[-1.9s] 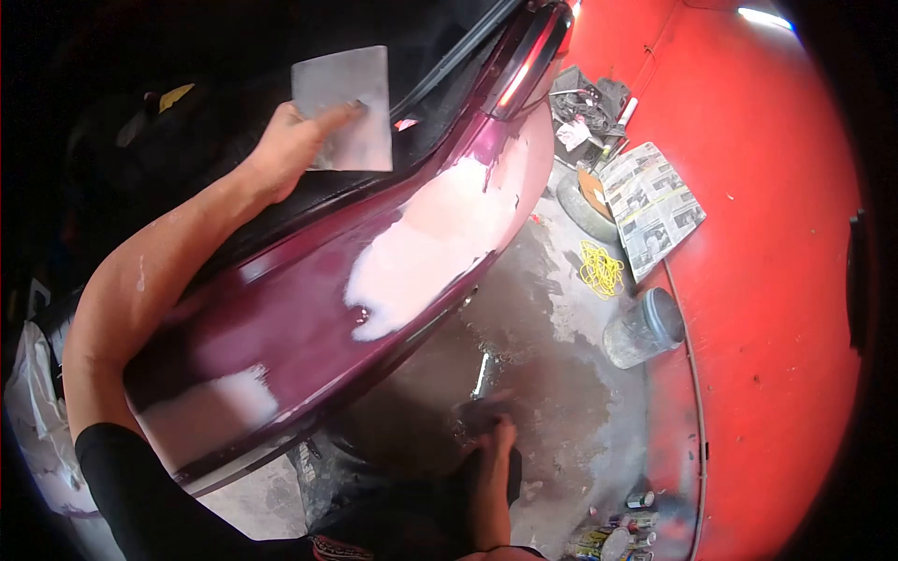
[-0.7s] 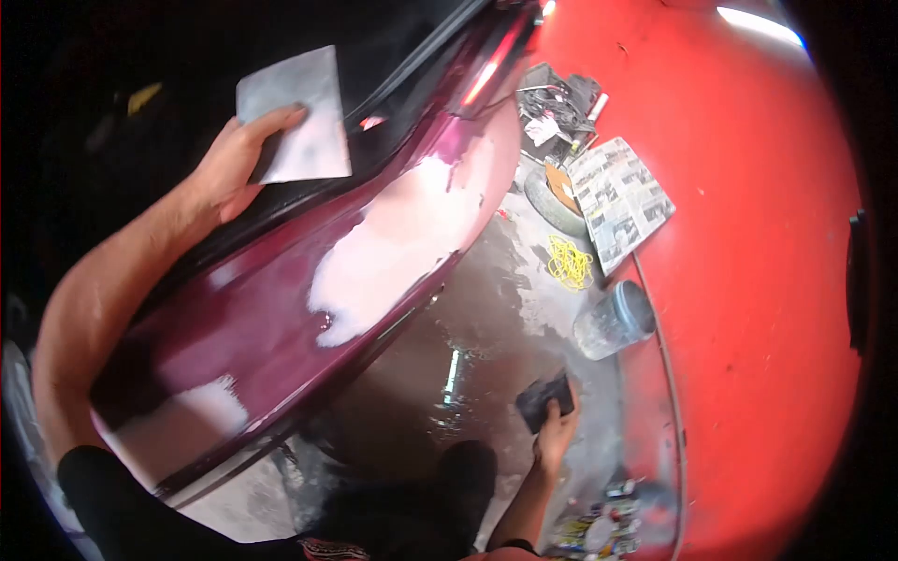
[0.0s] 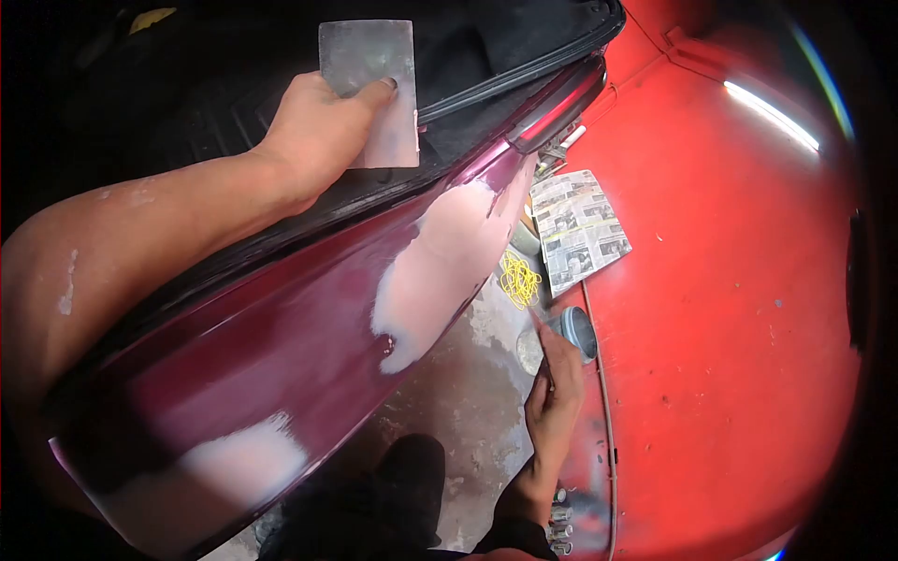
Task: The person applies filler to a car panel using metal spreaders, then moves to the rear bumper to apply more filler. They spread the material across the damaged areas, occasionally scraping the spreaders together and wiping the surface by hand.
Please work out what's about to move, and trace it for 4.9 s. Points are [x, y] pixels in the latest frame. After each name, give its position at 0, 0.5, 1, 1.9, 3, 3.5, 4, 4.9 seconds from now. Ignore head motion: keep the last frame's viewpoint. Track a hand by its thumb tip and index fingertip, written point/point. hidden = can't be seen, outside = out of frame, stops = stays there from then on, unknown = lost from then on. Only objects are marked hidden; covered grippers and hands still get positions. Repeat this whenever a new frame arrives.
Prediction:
square metal filler spreader: [370, 93] [379, 103] [393, 104] [403, 108] [402, 109] [401, 111] [398, 114] [387, 98]
square metal filler spreader: [540, 321] [480, 413] [441, 424] [417, 424] [401, 445] [401, 440] [397, 440] [455, 414]
left hand: [397, 83]/[404, 106] [401, 97]/[398, 117] [413, 104]/[411, 121] [417, 108]/[411, 116] [417, 99]/[406, 112] [421, 105]/[418, 125] [422, 110]/[415, 131] [406, 88]/[387, 85]
right hand: [555, 371]/[548, 332] [485, 425]/[480, 404] [443, 440]/[438, 420] [420, 447]/[419, 421] [410, 464]/[403, 442] [413, 458]/[404, 436] [412, 460]/[401, 437] [456, 425]/[453, 404]

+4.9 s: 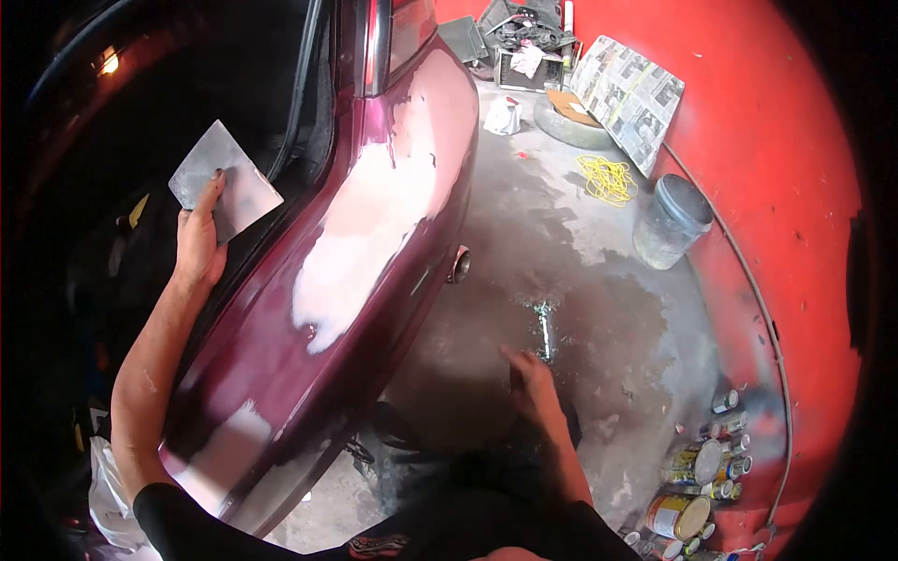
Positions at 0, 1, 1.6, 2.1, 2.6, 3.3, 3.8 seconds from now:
square metal filler spreader: [511, 360] [415, 142] [431, 155] [439, 138] [506, 379] [490, 410] [499, 447]
left hand: [217, 175]/[227, 170] [223, 175]/[240, 176] [225, 177]/[241, 176] [222, 177]/[241, 176] [217, 174]/[230, 171] [210, 180]/[219, 174] [216, 197]/[220, 191]
right hand: [517, 372]/[503, 351] [436, 163]/[405, 149] [423, 181]/[392, 156] [429, 163]/[401, 133] [519, 358]/[518, 350] [508, 397]/[500, 391] [517, 419]/[500, 415]

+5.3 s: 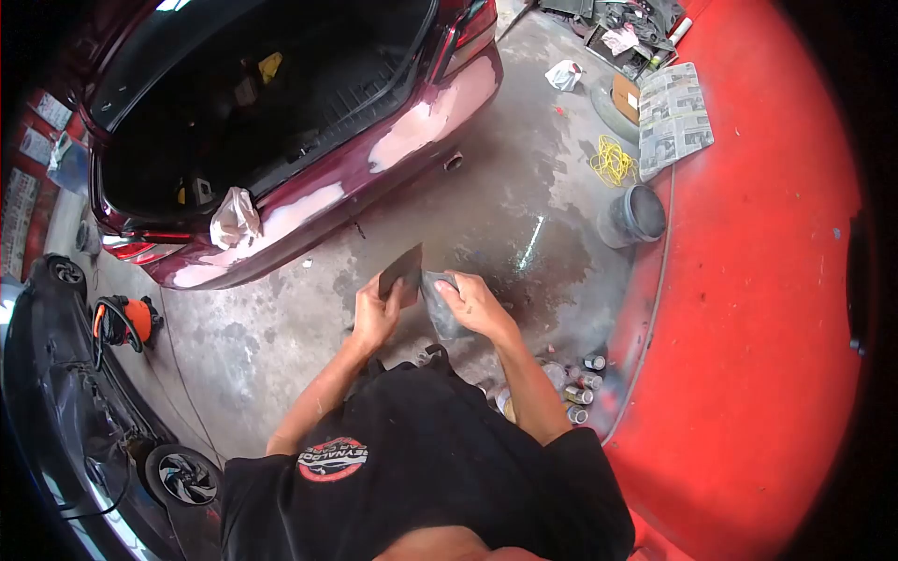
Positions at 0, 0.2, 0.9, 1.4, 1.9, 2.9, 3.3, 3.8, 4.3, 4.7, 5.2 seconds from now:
square metal filler spreader: [403, 275] [385, 241] [410, 284] [416, 287] [432, 286] [363, 267] [382, 276] [390, 297] [365, 241] [363, 224] [390, 259]
square metal filler spreader: [449, 303] [432, 329] [509, 316] [488, 310] [451, 293] [449, 251] [433, 319] [451, 287] [361, 295] [367, 290] [406, 254]
left hand: [397, 282]/[399, 275] [385, 261]/[384, 252] [405, 278]/[409, 278] [415, 284]/[415, 277] [423, 288]/[431, 309] [361, 273]/[370, 267] [370, 266]/[379, 267] [384, 280]/[395, 280] [342, 238]/[383, 224] [345, 223]/[375, 207] [384, 266]/[390, 288]
right hand: [439, 286]/[439, 279] [441, 304]/[441, 299] [528, 306]/[521, 303] [497, 326]/[499, 313] [458, 312]/[458, 289] [462, 228]/[473, 225] [439, 294]/[442, 291] [455, 298]/[459, 287] [373, 300]/[372, 280] [373, 310]/[372, 288] [410, 279]/[414, 256]

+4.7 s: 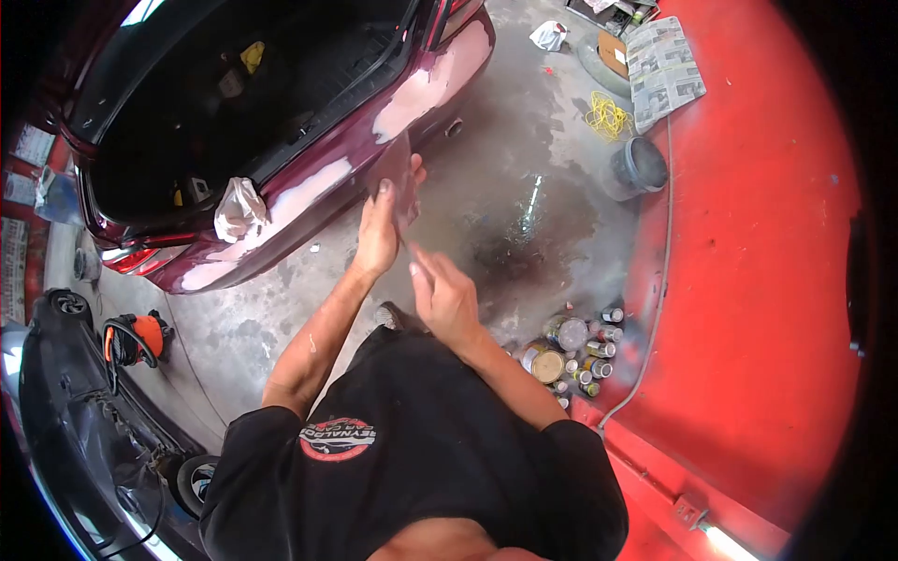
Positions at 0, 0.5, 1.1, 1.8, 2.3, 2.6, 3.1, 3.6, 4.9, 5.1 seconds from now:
square metal filler spreader: [397, 182] [427, 217] [441, 235] [471, 254] [481, 233] [465, 186] [500, 221] [486, 156] [591, 14] outside
square metal filler spreader: [410, 250] [446, 208] [484, 183] [534, 225] [510, 263] [497, 281] [498, 265] [542, 258] [615, 42] [601, 9]
left hand: [381, 181]/[406, 165] [423, 224]/[428, 248] [406, 223]/[420, 238] [460, 256]/[462, 247] [473, 245]/[472, 240] [461, 199]/[450, 198] [487, 257]/[498, 247] [480, 136]/[486, 148] [592, 9]/[593, 12] outside
right hand: [418, 270]/[414, 247] [453, 234]/[456, 209] [488, 208]/[492, 181] [565, 211]/[550, 210] [517, 239]/[510, 238] [519, 256]/[514, 250] [513, 225]/[487, 218] [557, 248]/[556, 243] [619, 38]/[619, 40] [605, 8]/[605, 9]

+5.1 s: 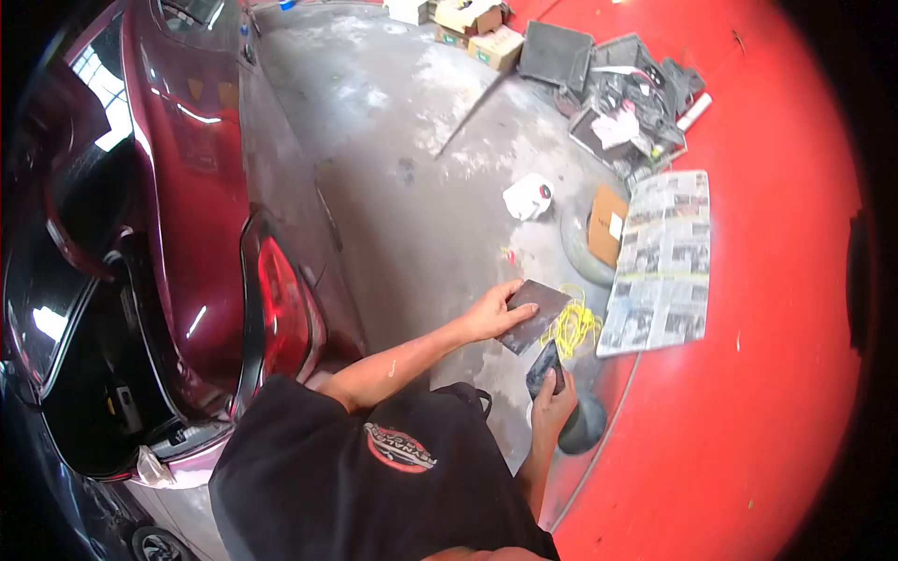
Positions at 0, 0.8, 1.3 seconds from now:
square metal filler spreader: [530, 316] [398, 126] [376, 43]
square metal filler spreader: [544, 370] [478, 89] [438, 28]
left hand: [534, 307]/[537, 299] [388, 119]/[390, 121] [368, 37]/[381, 45]
right hand: [551, 374]/[555, 365] [483, 79]/[484, 87] [441, 21]/[442, 27]

